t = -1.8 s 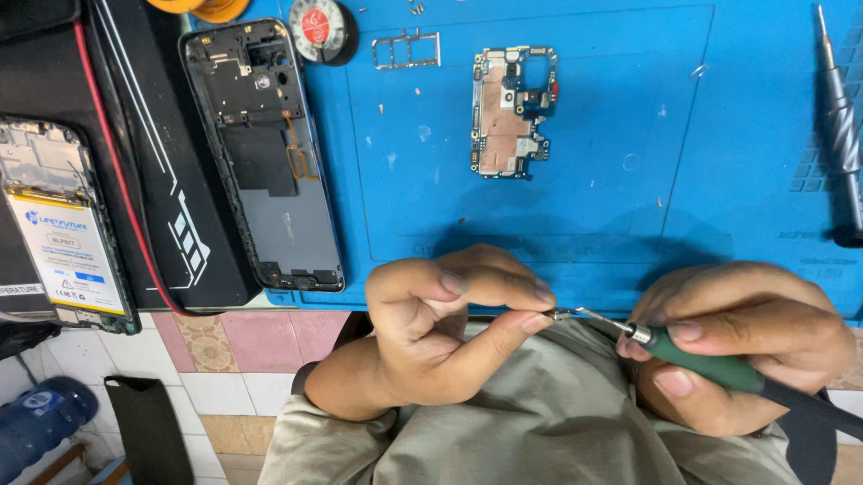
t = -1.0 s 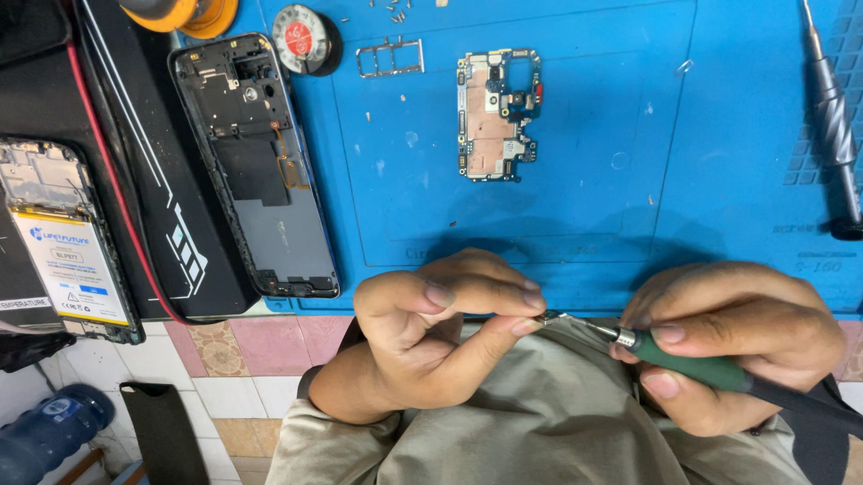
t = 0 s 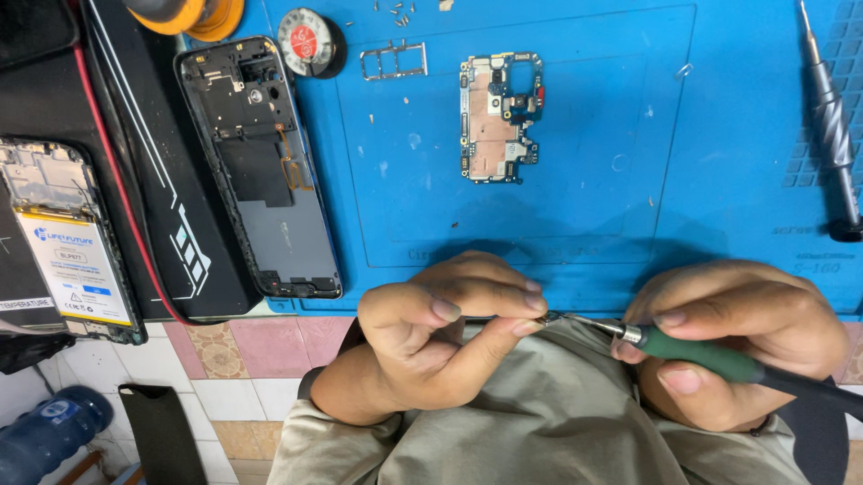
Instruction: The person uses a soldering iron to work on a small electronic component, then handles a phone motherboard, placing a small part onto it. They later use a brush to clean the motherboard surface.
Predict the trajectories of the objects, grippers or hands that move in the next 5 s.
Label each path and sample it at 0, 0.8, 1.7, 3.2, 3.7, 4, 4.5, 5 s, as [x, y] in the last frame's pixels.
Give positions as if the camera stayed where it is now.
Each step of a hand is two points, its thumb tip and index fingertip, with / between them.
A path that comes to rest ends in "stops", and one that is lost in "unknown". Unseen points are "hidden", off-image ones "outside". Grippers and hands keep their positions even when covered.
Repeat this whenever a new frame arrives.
right hand: [671, 374]/[657, 320] [669, 372]/[663, 315] [670, 376]/[654, 320] [666, 375]/[652, 319] [668, 360]/[668, 309] [666, 360]/[670, 312] stops

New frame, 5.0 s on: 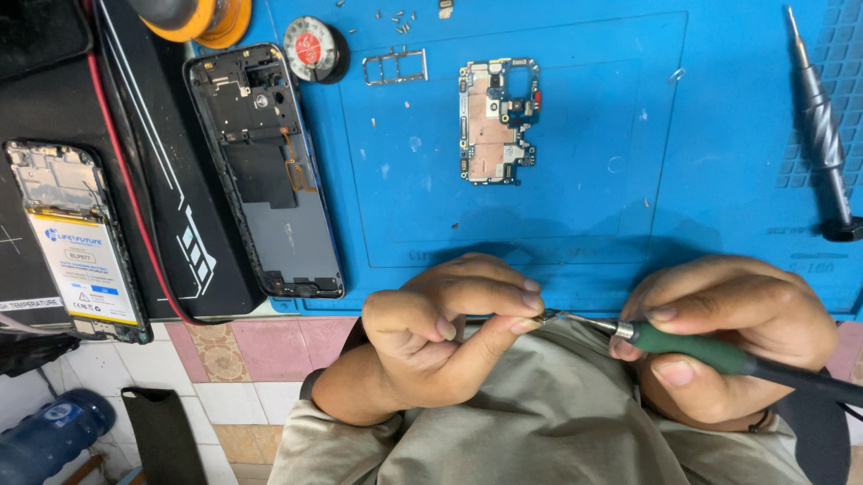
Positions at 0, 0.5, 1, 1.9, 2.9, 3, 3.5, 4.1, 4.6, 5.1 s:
green-handled soldering iron: [717, 354] [727, 354] [689, 360] [693, 378] [712, 370] [713, 371] [696, 364] [691, 365] [693, 367] [683, 362]
small square camera module: [545, 317] [548, 322] [561, 326] [561, 331] [567, 340] [567, 340] [571, 335] [574, 336] [575, 331] [568, 303]
left hand: [522, 316]/[441, 310] [523, 320]/[441, 316] [531, 322]/[454, 313] [533, 323]/[458, 310] [541, 338]/[473, 305] [540, 338]/[475, 303] [541, 330]/[484, 292] [544, 334]/[495, 288] [539, 327]/[492, 282] [537, 314]/[471, 272]
right hand: [659, 353]/[664, 307] [686, 354]/[690, 302] [578, 337]/[626, 313] [578, 338]/[627, 319] [576, 336]/[646, 314] [578, 334]/[650, 315] [586, 341]/[617, 322] [585, 335]/[604, 318] [586, 331]/[609, 317] [570, 312]/[626, 298]

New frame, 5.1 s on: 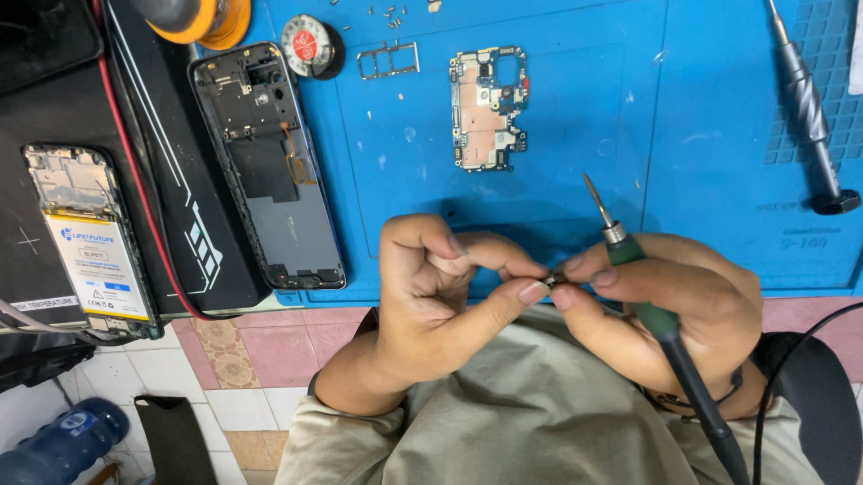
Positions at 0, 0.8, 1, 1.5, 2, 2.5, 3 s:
green-handled soldering iron: [665, 333] [678, 329] [676, 335] [677, 331] [684, 340] [860, 168] [583, 116]
small square camera module: [553, 280] [551, 290] [550, 290] [555, 288] [561, 284] [757, 48] [537, 23]
left hand: [525, 293]/[459, 251] [544, 313]/[468, 255] [544, 313]/[469, 254] [540, 306]/[465, 255] [536, 304]/[465, 255] [565, 329]/[513, 277] [560, 340]/[513, 283]
right hand: [557, 290]/[608, 273] [576, 297]/[612, 278] [570, 300]/[603, 286] [574, 293]/[603, 281] [576, 297]/[620, 273] [781, 77]/[814, 58] [571, 57]/[528, 52]

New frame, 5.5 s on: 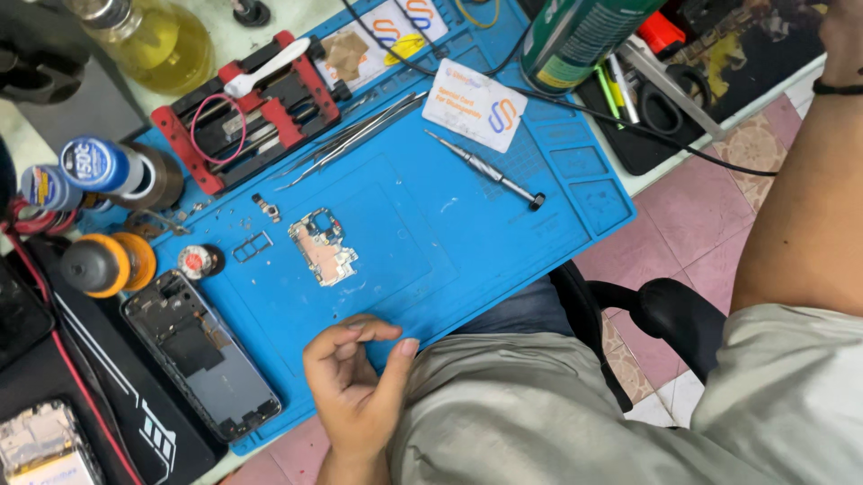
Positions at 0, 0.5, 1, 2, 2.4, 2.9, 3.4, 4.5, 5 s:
phone motherboard: [322, 247] [322, 247] [322, 247] [349, 285] [360, 290] [364, 297] [375, 300] [342, 283] [343, 282]
left hand: [411, 343]/[357, 325] [420, 346]/[375, 331] [433, 369]/[377, 407] [346, 307]/[309, 271] [369, 310]/[328, 282] [370, 316]/[335, 281] [380, 315]/[350, 278] [328, 312]/[298, 284] [328, 311]/[297, 283]

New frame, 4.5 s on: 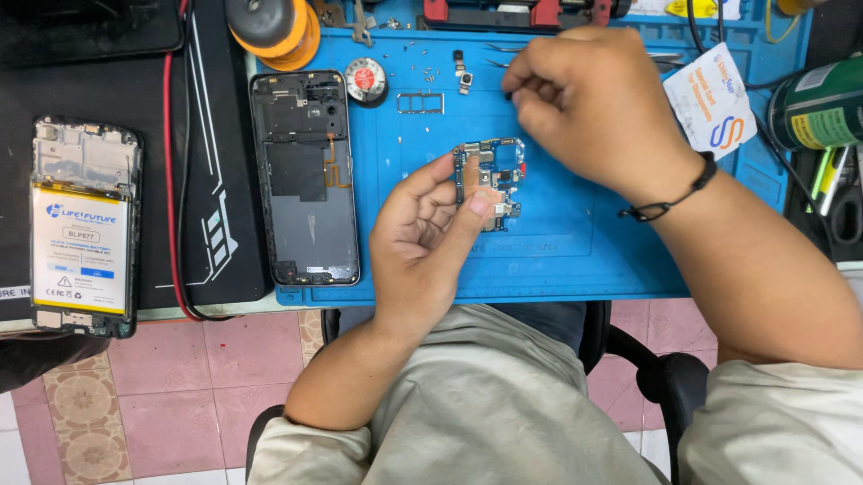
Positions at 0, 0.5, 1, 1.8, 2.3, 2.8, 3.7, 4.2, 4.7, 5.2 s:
phone motherboard: [488, 185] [486, 184] [495, 191] [511, 193] [512, 198] [498, 197] [494, 193] [495, 196] [496, 190] [505, 182]
tiny black module with silver connector: [508, 96] [489, 84] stops
tiny black module with copper flex: hidden hidden hidden [548, 187] [588, 142] [505, 90] stops
left hand: [479, 206]/[457, 155] [478, 205]/[456, 154] [497, 218]/[484, 162] [501, 213]/[486, 160] [501, 216]/[486, 166] [484, 216]/[468, 168] [486, 212]/[465, 163] [485, 214]/[465, 165] [485, 209]/[462, 160] [495, 208]/[473, 156]
right hand: [528, 94]/[517, 87] [517, 85]/[517, 77] [530, 204]/[512, 189] [559, 197]/[571, 183] [605, 155]/[602, 120] [603, 134]/[608, 109] [557, 124]/[562, 114] [531, 91]/[521, 82] [557, 165]/[549, 133] [542, 200]/[541, 135]

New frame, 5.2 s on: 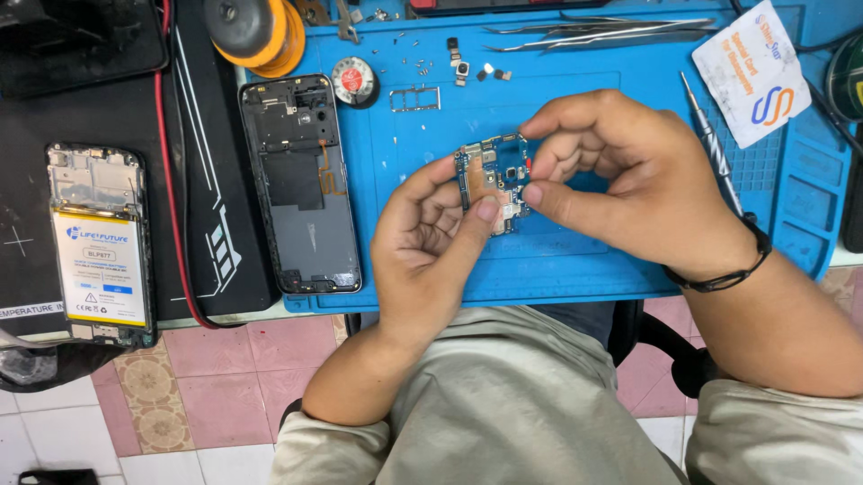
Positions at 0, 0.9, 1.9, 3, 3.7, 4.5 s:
phone motherboard: [495, 185] [513, 164] [520, 174] [454, 191] [478, 194] [463, 190]
left hand: [486, 212]/[461, 157] [489, 221]/[469, 152] [499, 232]/[468, 154] [456, 204]/[433, 199] [482, 211]/[451, 205] [465, 207]/[435, 204]
right hand: [536, 201]/[533, 133] [555, 167]/[550, 106] [560, 170]/[547, 119] [501, 203]/[505, 197] [521, 200]/[529, 185] [505, 203]/[525, 194]

